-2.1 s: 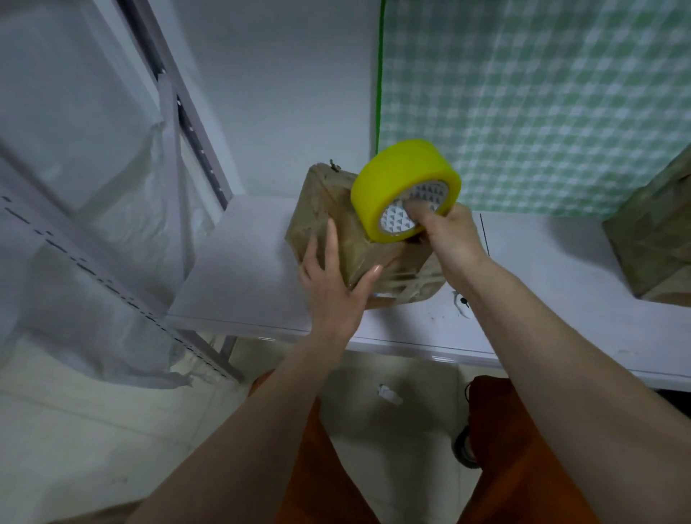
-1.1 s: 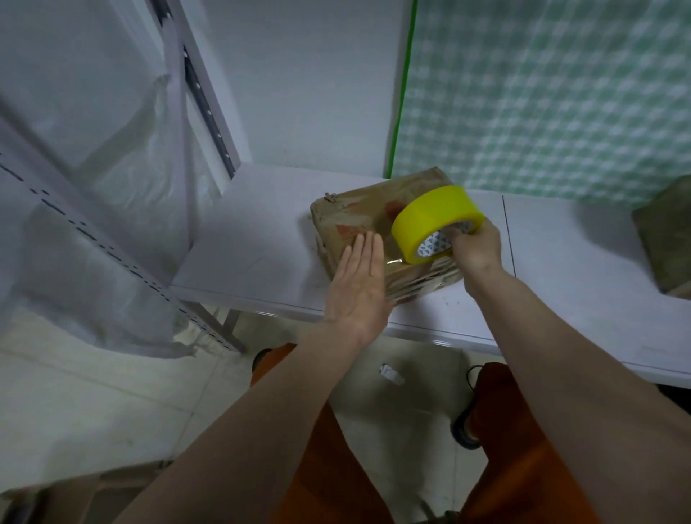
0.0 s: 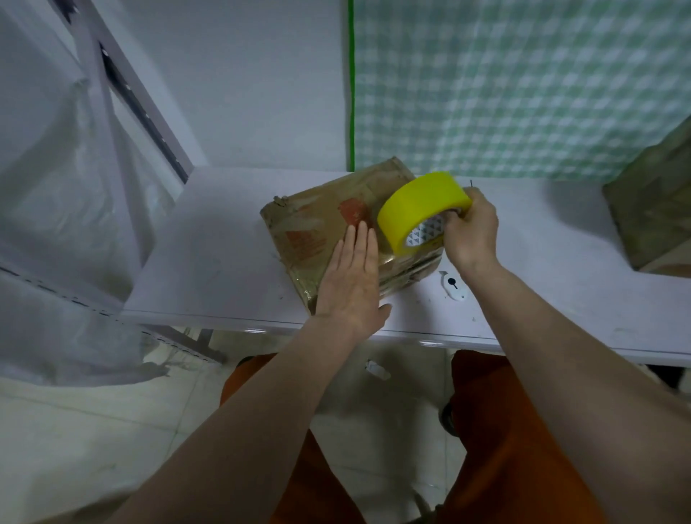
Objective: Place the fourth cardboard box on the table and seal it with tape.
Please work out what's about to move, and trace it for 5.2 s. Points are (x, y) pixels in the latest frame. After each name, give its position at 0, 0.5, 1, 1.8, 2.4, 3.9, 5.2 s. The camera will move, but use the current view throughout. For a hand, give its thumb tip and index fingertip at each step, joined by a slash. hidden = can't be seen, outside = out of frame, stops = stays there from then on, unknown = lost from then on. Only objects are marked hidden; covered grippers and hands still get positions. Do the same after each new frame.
brown cardboard box with red print: (348, 232) (353, 229) (336, 226) (318, 202) (378, 196) stops
yellow tape roll: (423, 213) (462, 214) (456, 206) (393, 264) (370, 301) stops
small white box cutter: (452, 285) (452, 285) (452, 285) (452, 285) (452, 285) (454, 284) (378, 254)
left hand: (396, 296)/(367, 224) (384, 287)/(383, 226) (373, 279)/(358, 212) (315, 229)/(309, 210) (351, 221)/(345, 214) (375, 267)/(354, 263) (364, 270)/(356, 269)
right hand: (450, 211)/(442, 199) (468, 215)/(459, 207) (476, 220)/(468, 195) (397, 283)/(406, 265) (375, 282)/(378, 305) (457, 288)/(464, 285) (379, 260)/(373, 248)

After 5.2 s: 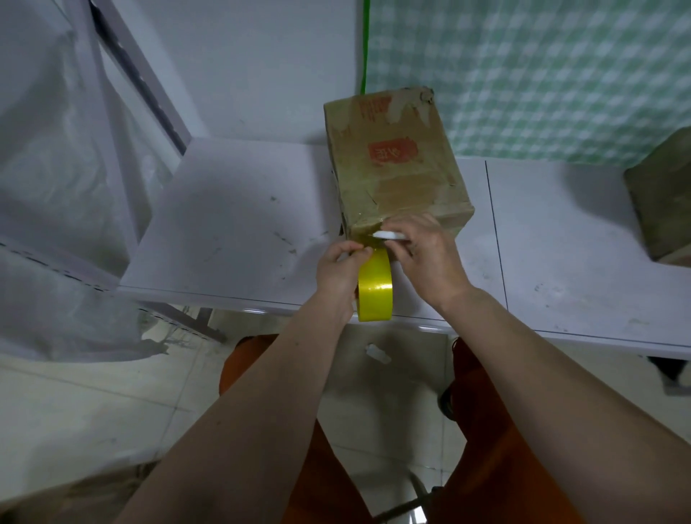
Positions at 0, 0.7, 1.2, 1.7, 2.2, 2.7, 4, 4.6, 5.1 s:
yellow tape roll: (374, 283) (367, 288) (360, 285) (324, 274) (324, 276) (318, 263) (477, 302) (519, 273) (520, 276)
small white box cutter: (390, 234) (414, 245) (431, 264) hidden hidden hidden hidden (435, 269) (435, 269)
left hand: (373, 251)/(365, 250) (366, 248)/(363, 249) (358, 244)/(357, 248) (308, 247)/(308, 248) (306, 245)/(309, 249) (304, 241)/(304, 243) (484, 317)/(484, 307) (531, 305)/(537, 286) (370, 200)/(349, 187)
right hand: (390, 241)/(384, 229) (409, 246)/(410, 243) (435, 249)/(443, 240) (370, 220)/(369, 183) (353, 219)/(365, 177) (315, 234)/(306, 215) (503, 284)/(501, 280) (581, 311)/(568, 313) (418, 224)/(443, 194)

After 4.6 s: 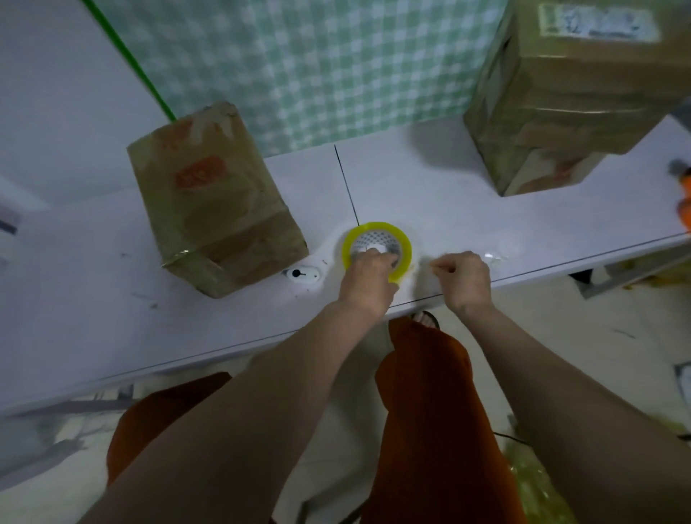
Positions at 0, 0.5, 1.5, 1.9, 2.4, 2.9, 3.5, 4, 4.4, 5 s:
brown cardboard box with red print: (214, 200) (212, 198) (114, 302) (123, 303) (115, 287) (116, 282) (154, 280) (139, 297) (148, 292) (119, 302)
left hand: (390, 282)/(394, 260) (169, 241)/(161, 228) (126, 307)/(112, 267) (60, 345)/outside (6, 374)/(66, 347) outside (24, 354)/(8, 289) (129, 370)/(118, 346) (136, 385)/(136, 318) (150, 378)/(125, 318)
right hand: (440, 270)/(429, 276) (225, 250)/(245, 209) (136, 277)/(161, 225) (178, 241)/(181, 244) (174, 226)/(171, 251) (142, 241)/(146, 235) (191, 257)/(180, 300) (224, 352)/(208, 305) (256, 293)/(273, 264) (202, 316)/(183, 272)

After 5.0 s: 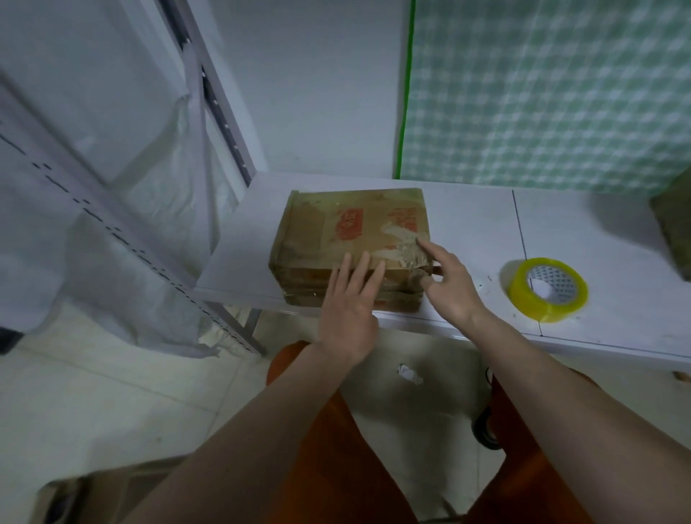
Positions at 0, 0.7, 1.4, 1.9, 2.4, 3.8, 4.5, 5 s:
brown cardboard box with red print: (352, 246) (350, 249) (381, 260) (380, 253) (371, 244) (366, 237) (354, 258) (354, 262)
left hand: (371, 304)/(382, 253) (303, 267)/(277, 254) (346, 294)/(333, 232) (319, 241)/(300, 222) (336, 268)/(301, 233) (383, 299)/(368, 280) (372, 282)/(370, 275) (366, 304)/(361, 298)
right hand: (420, 275)/(418, 239) (419, 267)/(421, 251) (464, 244)/(460, 223) (454, 236)/(455, 215) (436, 205)/(435, 179) (418, 246)/(450, 200) (404, 250)/(412, 217) (390, 278)/(386, 268)

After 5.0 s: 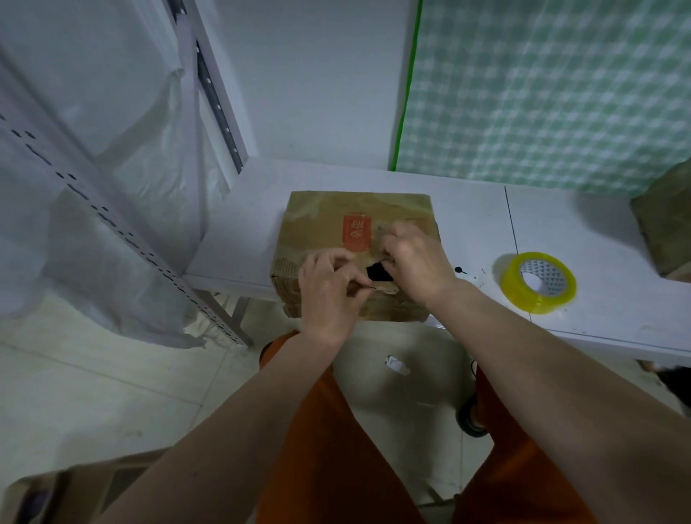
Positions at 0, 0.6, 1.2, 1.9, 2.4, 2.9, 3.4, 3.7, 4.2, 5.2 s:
left hand: (370, 292)/(365, 287) (370, 289)/(365, 285) (370, 287)/(360, 283) (371, 289)/(355, 279) (380, 276)/(377, 266) (404, 259)/(405, 252) (408, 263)/(405, 270) (410, 277)/(403, 259) (395, 285)/(396, 259) (407, 280)/(417, 250)
right hand: (392, 268)/(390, 257) (383, 265)/(381, 256) (365, 261)/(377, 265) (365, 267)/(364, 269) (401, 263)/(395, 276) (438, 257)/(429, 257) (428, 264)/(425, 269) (428, 263)/(422, 268) (423, 261)/(423, 267) (426, 260)/(438, 268)

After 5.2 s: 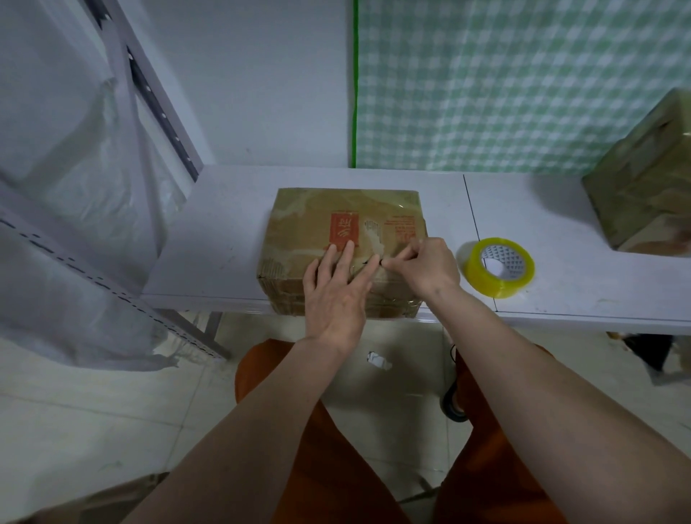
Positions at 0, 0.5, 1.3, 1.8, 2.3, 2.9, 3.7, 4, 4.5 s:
yellow tape roll: (499, 267) (499, 267) (508, 263) (506, 263) (498, 260) (500, 276) (457, 282) (476, 271) (467, 294)
left hand: (366, 280)/(373, 249) (366, 273)/(357, 241) (440, 314)/(459, 294) (439, 324)/(445, 292) (480, 239)/(486, 250) (485, 325)/(495, 291) (445, 235)/(449, 243) (466, 246)/(469, 248) (456, 244)/(466, 266)
right hand: (383, 258)/(395, 264) (379, 249)/(389, 256) (493, 291)/(498, 270) (496, 285)/(495, 270) (489, 288)/(493, 282) (520, 223)/(495, 235) (453, 257)/(439, 284) (473, 239)/(449, 262) (465, 267)/(482, 255)

